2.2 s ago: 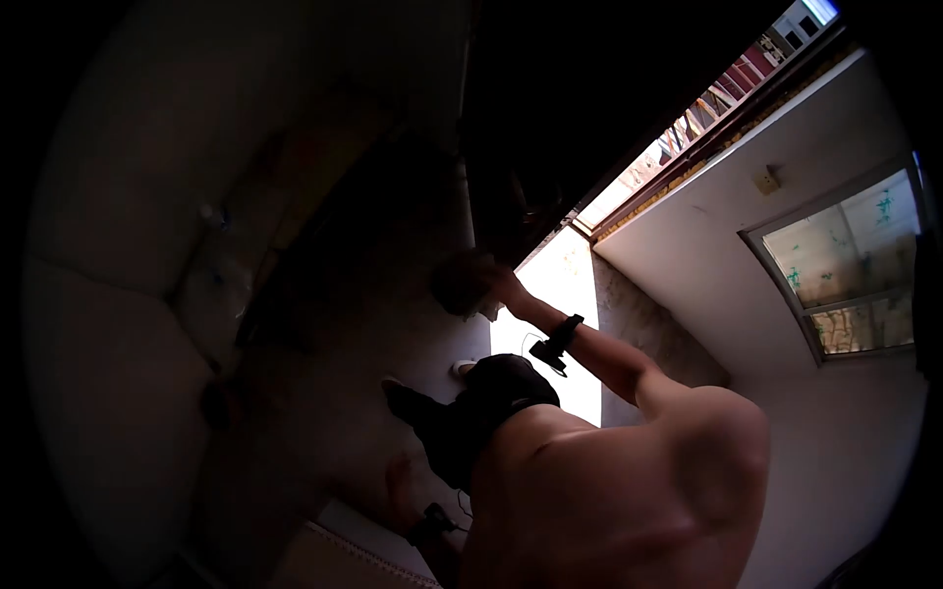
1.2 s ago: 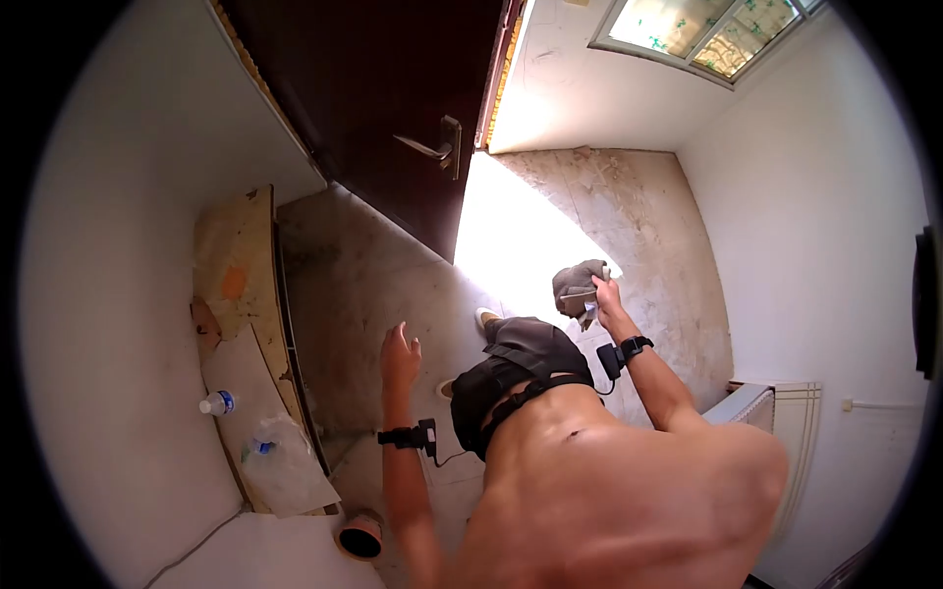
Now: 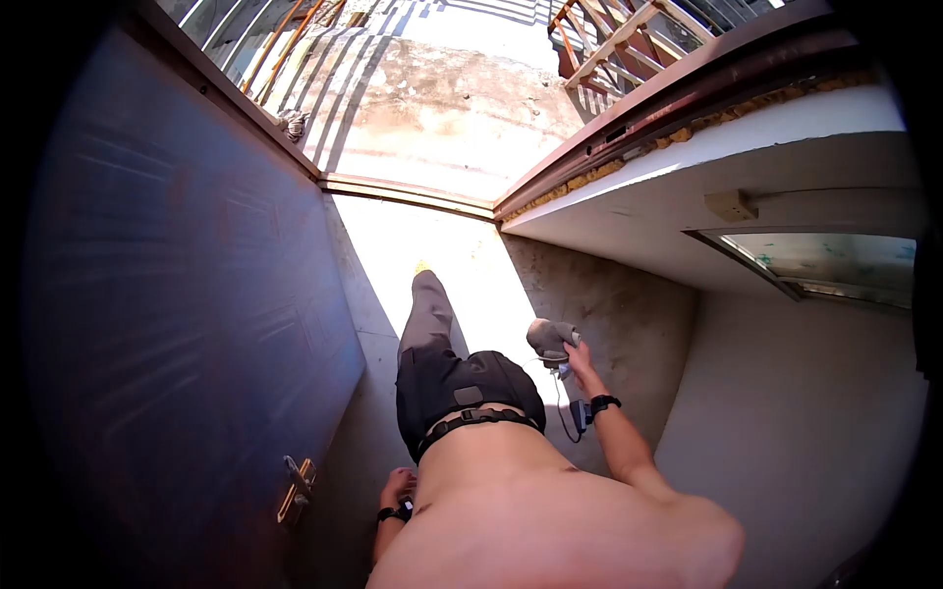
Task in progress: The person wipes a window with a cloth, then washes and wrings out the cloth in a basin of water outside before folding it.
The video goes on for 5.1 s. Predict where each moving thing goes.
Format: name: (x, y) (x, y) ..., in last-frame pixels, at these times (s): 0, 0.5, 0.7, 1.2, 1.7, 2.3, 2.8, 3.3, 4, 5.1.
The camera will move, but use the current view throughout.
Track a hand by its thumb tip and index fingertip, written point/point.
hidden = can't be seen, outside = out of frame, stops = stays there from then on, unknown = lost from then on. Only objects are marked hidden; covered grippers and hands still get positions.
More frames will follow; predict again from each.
gray cleaning cloth: (551, 342) (539, 277) (518, 236) (506, 119) (529, 90) (635, 114) (670, 133) (662, 155) (642, 165) (644, 172)
left hand: (409, 470)/(412, 468) (297, 204)/(301, 201) (311, 171)/(313, 173) (317, 79)/(319, 85) outside/(420, 6) (610, 41)/(609, 46) (663, 103)/(660, 105) (667, 152)/(656, 156) (636, 159)/(637, 159) (643, 170)/(644, 172)
right hand: (563, 342)/(563, 336) (545, 270)/(545, 262) (523, 231)/(523, 226) (515, 120)/(522, 126) (543, 91)/(549, 107) (642, 118)/(638, 126) (681, 139)/(674, 148) (664, 156)/(662, 158) (635, 162)/(645, 167) (645, 178)/(642, 176)

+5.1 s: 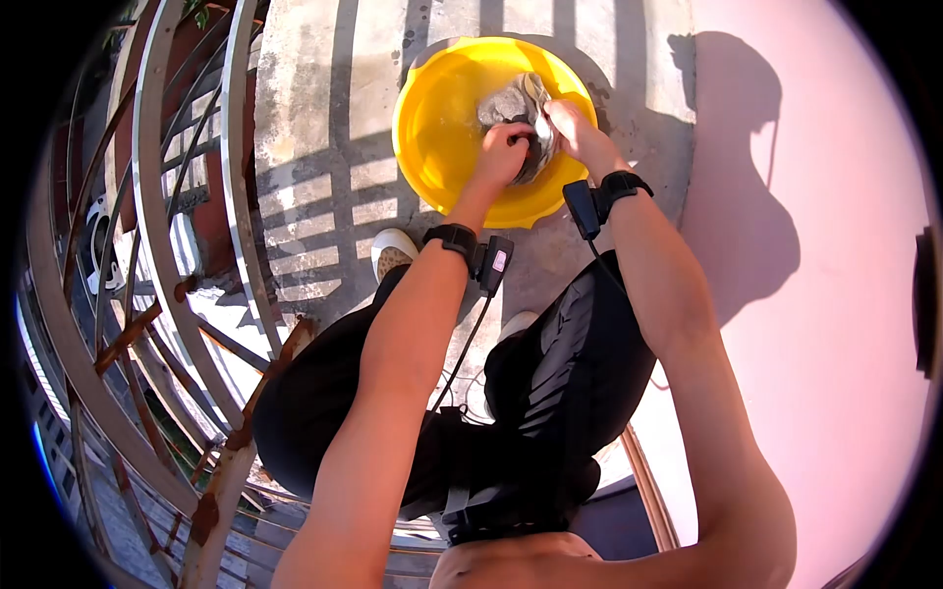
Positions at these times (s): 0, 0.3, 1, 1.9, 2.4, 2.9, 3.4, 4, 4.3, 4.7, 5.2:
gray cleaning cloth: (520, 116) (520, 125) (510, 125) (513, 130) (514, 147) (522, 148) stops
left hand: (531, 140)/(530, 128) (514, 138)/(492, 118) (469, 120)/(466, 121) (475, 126)/(453, 110) (491, 165)/(486, 129) (505, 166)/(498, 130) (504, 162)/(498, 133) stops
right hand: (534, 107)/(525, 112) (530, 111)/(520, 113) (530, 104)/(521, 110) (542, 118)/(542, 104) (519, 128)/(506, 108) (525, 131)/(511, 117) (523, 126)/(510, 113) (519, 122)/(507, 106) (517, 121)/(506, 106) (527, 126)/(518, 129) (525, 120)/(514, 103)

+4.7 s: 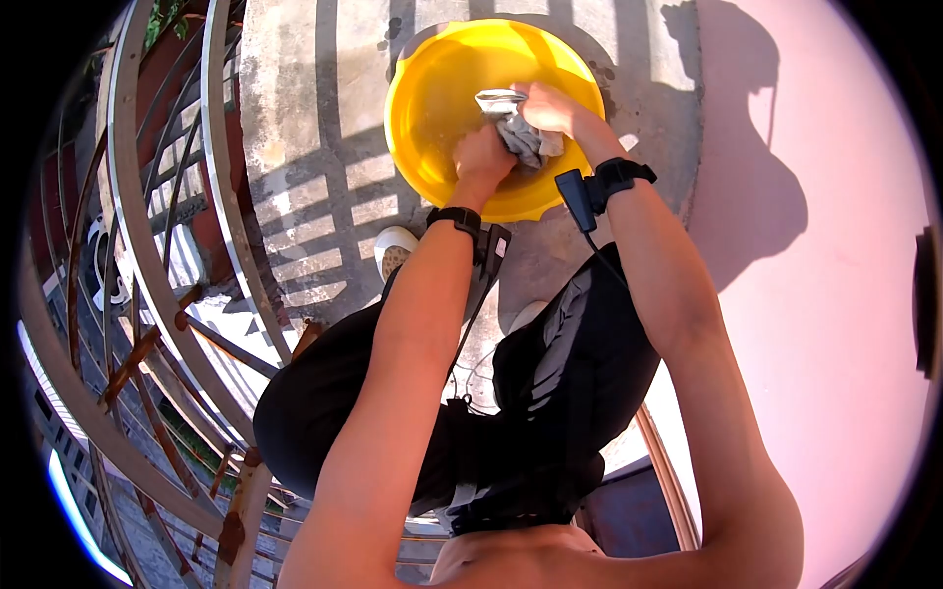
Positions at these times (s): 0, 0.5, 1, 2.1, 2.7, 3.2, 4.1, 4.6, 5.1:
gray cleaning cloth: (519, 130) (524, 129) (525, 129) (529, 106) (521, 113) stops
left hand: (510, 151)/(492, 126) (509, 149)/(494, 127) (511, 153)/(494, 116) (524, 141)/(506, 94) (516, 141)/(490, 111) (516, 129)/(492, 107) (519, 136)/(493, 111) (521, 134)/(494, 118) (521, 136)/(496, 123)
right hand: (528, 112)/(518, 115) (526, 106)/(512, 88) (525, 108)/(512, 92) (537, 86)/(520, 85) (528, 91)/(505, 92) (528, 86)/(508, 85) (532, 86)/(511, 89) stops

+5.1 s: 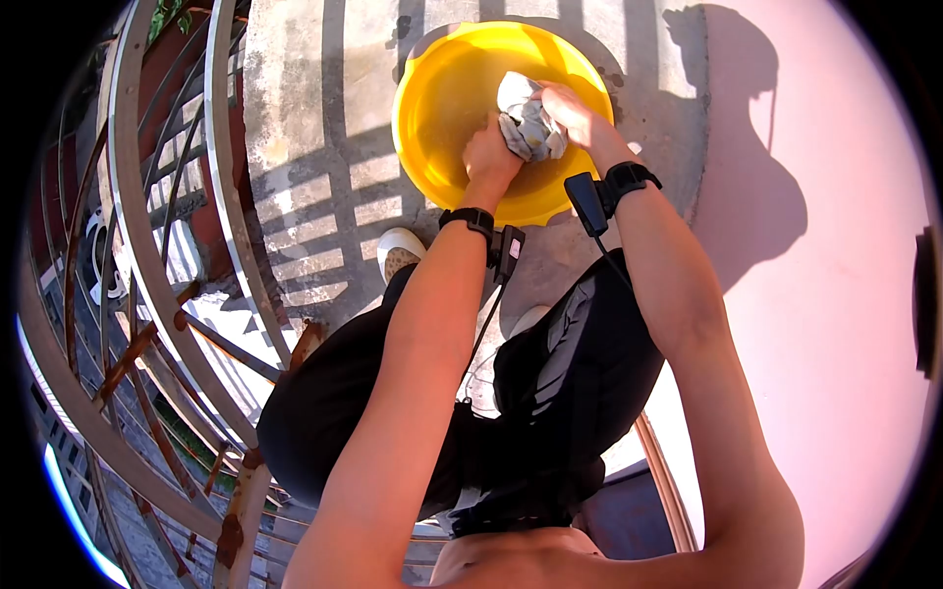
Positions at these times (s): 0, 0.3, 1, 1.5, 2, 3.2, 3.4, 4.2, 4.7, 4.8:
gray cleaning cloth: (529, 119) (532, 123) (536, 124) (538, 114) (540, 94) (525, 98) (531, 96) (609, 124) (551, 107) (571, 113)
left hand: (529, 140)/(504, 126) (533, 144)/(506, 125) (534, 151)/(503, 116) (512, 133)/(491, 102) (505, 100)/(490, 95) (502, 99)/(472, 81) (483, 100)/(466, 76) (615, 104)/(579, 70) (538, 47)/(521, 29) (554, 39)/(539, 22)
right hand: (543, 92)/(525, 98) (540, 96)/(524, 102) (544, 97)/(530, 99) (558, 96)/(554, 72) (569, 80)/(565, 48) (531, 82)/(533, 71) (550, 76)/(554, 56) (620, 105)/(600, 65) (623, 79)/(593, 31) (594, 84)/(592, 25)

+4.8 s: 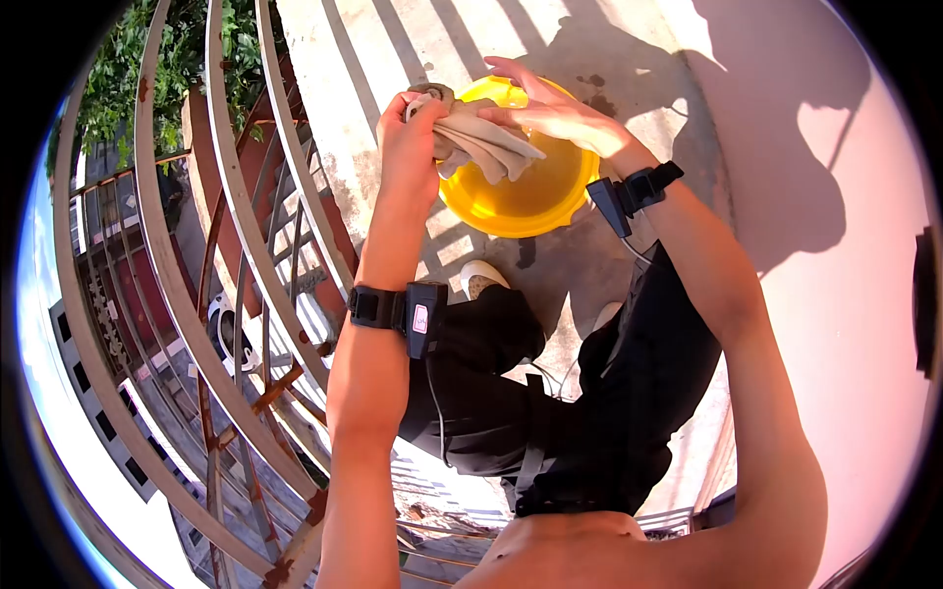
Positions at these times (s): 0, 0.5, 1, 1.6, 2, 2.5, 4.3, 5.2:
gray cleaning cloth: (477, 137) (497, 118) (515, 127) (524, 134) (526, 164) (596, 373) hidden outside
left hand: (441, 105)/(432, 100) (467, 91)/(453, 75) (477, 149)/(488, 84) (477, 136)/(482, 99) (493, 176)/(497, 130) (562, 388)/(564, 324) unknown
right hand: (484, 113)/(482, 74) (494, 109)/(479, 101) (495, 115)/(488, 126) (490, 110)/(494, 126) (499, 186)/(493, 153) (577, 404)/(572, 338) unknown

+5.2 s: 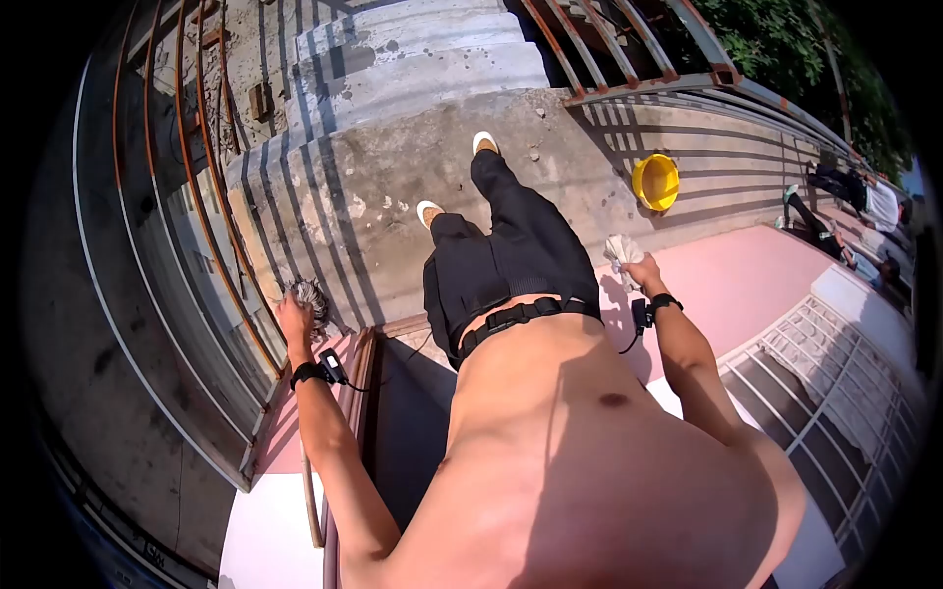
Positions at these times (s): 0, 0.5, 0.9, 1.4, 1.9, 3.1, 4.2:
gray cleaning cloth: (623, 258) (660, 240) (697, 241) hidden hidden (597, 174) hidden
left hand: (310, 302)/(297, 289) (596, 213)/(641, 183) (682, 214)/(716, 214) unknown
right hand: (622, 267)/(636, 256) (667, 243)/(656, 239) (713, 243)/(679, 235) unknown

